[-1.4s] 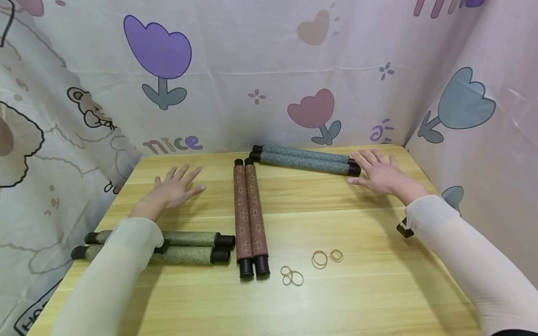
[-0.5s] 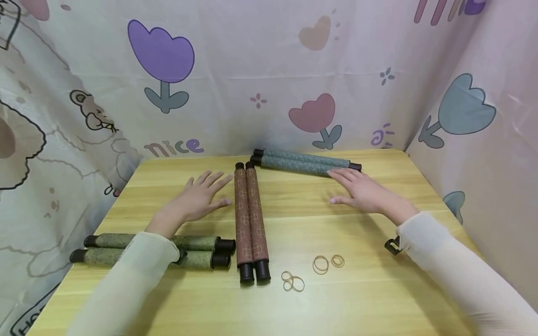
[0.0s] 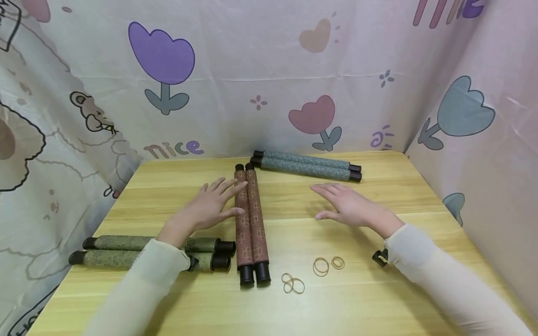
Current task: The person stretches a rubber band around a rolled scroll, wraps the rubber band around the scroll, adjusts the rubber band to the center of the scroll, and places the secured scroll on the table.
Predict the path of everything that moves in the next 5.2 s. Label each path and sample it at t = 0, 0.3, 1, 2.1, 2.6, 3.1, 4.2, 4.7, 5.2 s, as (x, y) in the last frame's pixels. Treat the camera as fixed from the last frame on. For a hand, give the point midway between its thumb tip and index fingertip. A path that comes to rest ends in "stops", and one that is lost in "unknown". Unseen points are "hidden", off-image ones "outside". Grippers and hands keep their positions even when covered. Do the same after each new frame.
tan rubber band: (293, 284) (293, 284) (293, 284) (291, 282) (292, 247) (295, 222) (285, 216) (282, 212) (284, 209)
left hand: (239, 197) (248, 202) (269, 224) (282, 238) (285, 234) (285, 221) (281, 217) (278, 213) (276, 214)
right hand: (309, 201) (298, 215) (280, 263) (285, 279) (289, 248) (290, 218) (281, 213) (278, 214) (281, 211)

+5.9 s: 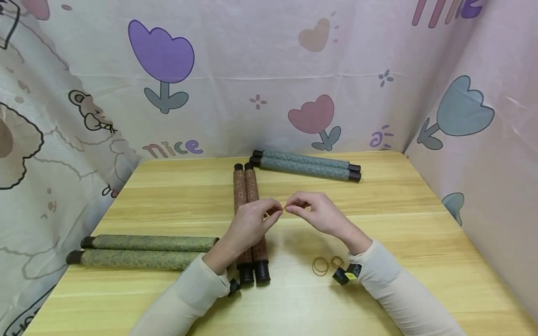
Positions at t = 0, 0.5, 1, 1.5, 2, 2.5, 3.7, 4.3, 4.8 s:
tan rubber band: (283, 208) (286, 205) (288, 205) (288, 217) (289, 221) (290, 219) (300, 189) (293, 199) (314, 207)
left hand: (276, 214) (276, 214) (275, 214) (280, 216) (275, 216) (276, 216) (264, 207) (273, 207) (264, 213)
right hand: (281, 210) (286, 203) (289, 200) (284, 211) (284, 212) (288, 209) (325, 175) (306, 193) (301, 199)

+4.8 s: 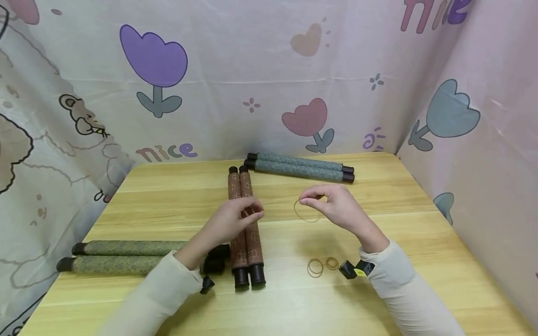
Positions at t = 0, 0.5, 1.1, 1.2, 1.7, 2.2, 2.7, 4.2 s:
reddish-brown rolled scroll: (245, 225) (245, 225) (245, 225) (245, 224) (248, 225) (247, 225) (245, 224) (245, 209)
left hand: (258, 216) (249, 227) (242, 242) (241, 243) (249, 244) (248, 242) (252, 242) (263, 212)

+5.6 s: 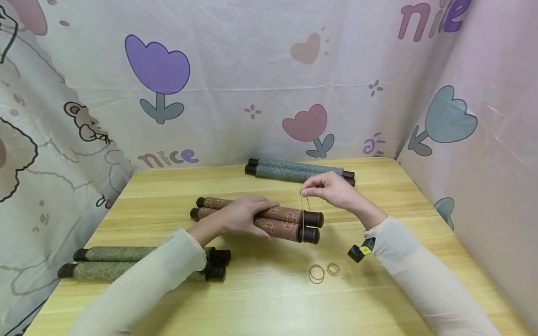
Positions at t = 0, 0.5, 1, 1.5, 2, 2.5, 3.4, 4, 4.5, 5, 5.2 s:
reddish-brown rolled scroll: (256, 219) (254, 220) (253, 224) (241, 214) (230, 205) (229, 200) (227, 199) (228, 199) (229, 197) stops
tan rubber band: (303, 215) (309, 216) (309, 214) (307, 207) (300, 200) (301, 189) (301, 190) (300, 192) (301, 187) (295, 178) (292, 174)
left hand: (269, 223) (275, 230) (276, 235) (268, 221) (259, 208) (257, 198) (255, 197) (257, 198) (254, 195) (249, 190) (247, 188)
right hand: (296, 193) (300, 179) (300, 177) (301, 187) (305, 191) (307, 182) (302, 178) (298, 180) (306, 177) (302, 180) (300, 182)

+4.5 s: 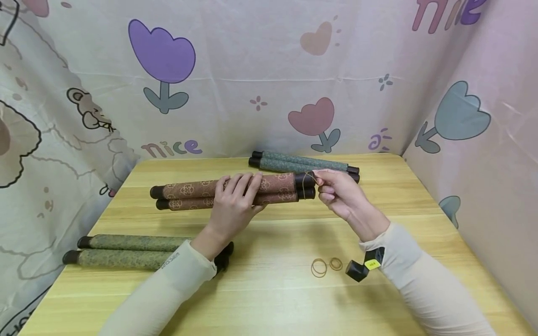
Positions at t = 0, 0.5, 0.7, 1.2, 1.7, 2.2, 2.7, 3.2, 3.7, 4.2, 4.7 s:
reddish-brown rolled scroll: (234, 190) (232, 188) (232, 187) (233, 185) (233, 187) (235, 189) (238, 191) (230, 191) (233, 200) (238, 205) (239, 205)
tan rubber band: (307, 183) (301, 173) (298, 169) (297, 164) (295, 164) (294, 168) (292, 174) (284, 168) (293, 181) (299, 189) (301, 185)
left hand: (259, 190) (254, 185) (252, 182) (251, 179) (251, 180) (252, 182) (256, 184) (249, 183) (257, 193) (264, 200) (267, 197)
right hand: (311, 173) (308, 175) (305, 178) (307, 182) (303, 182) (303, 181) (293, 192) (303, 187) (311, 183) (308, 183) (300, 184)

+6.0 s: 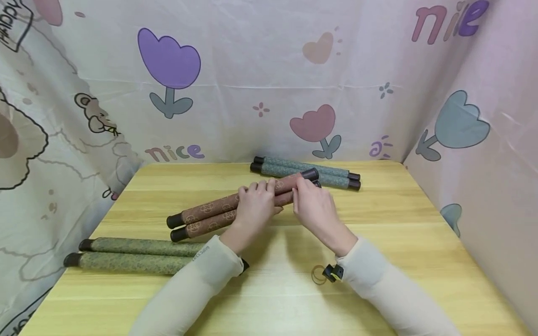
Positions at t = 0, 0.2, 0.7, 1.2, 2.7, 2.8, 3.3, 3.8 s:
reddish-brown rolled scroll: (245, 205) (242, 202) (248, 199) (243, 204) (246, 217) (245, 217) (250, 219) (261, 216)
tan rubber band: (300, 179) (299, 178) (305, 178) (303, 188) (307, 216) (307, 217) hidden hidden
left hand: (273, 195) (269, 190) (273, 189) (272, 198) (274, 218) (274, 219) (282, 225) (290, 219)
right hand: (291, 191) (293, 195) (296, 200) (298, 201) (297, 217) (295, 217) (290, 224) (298, 221)

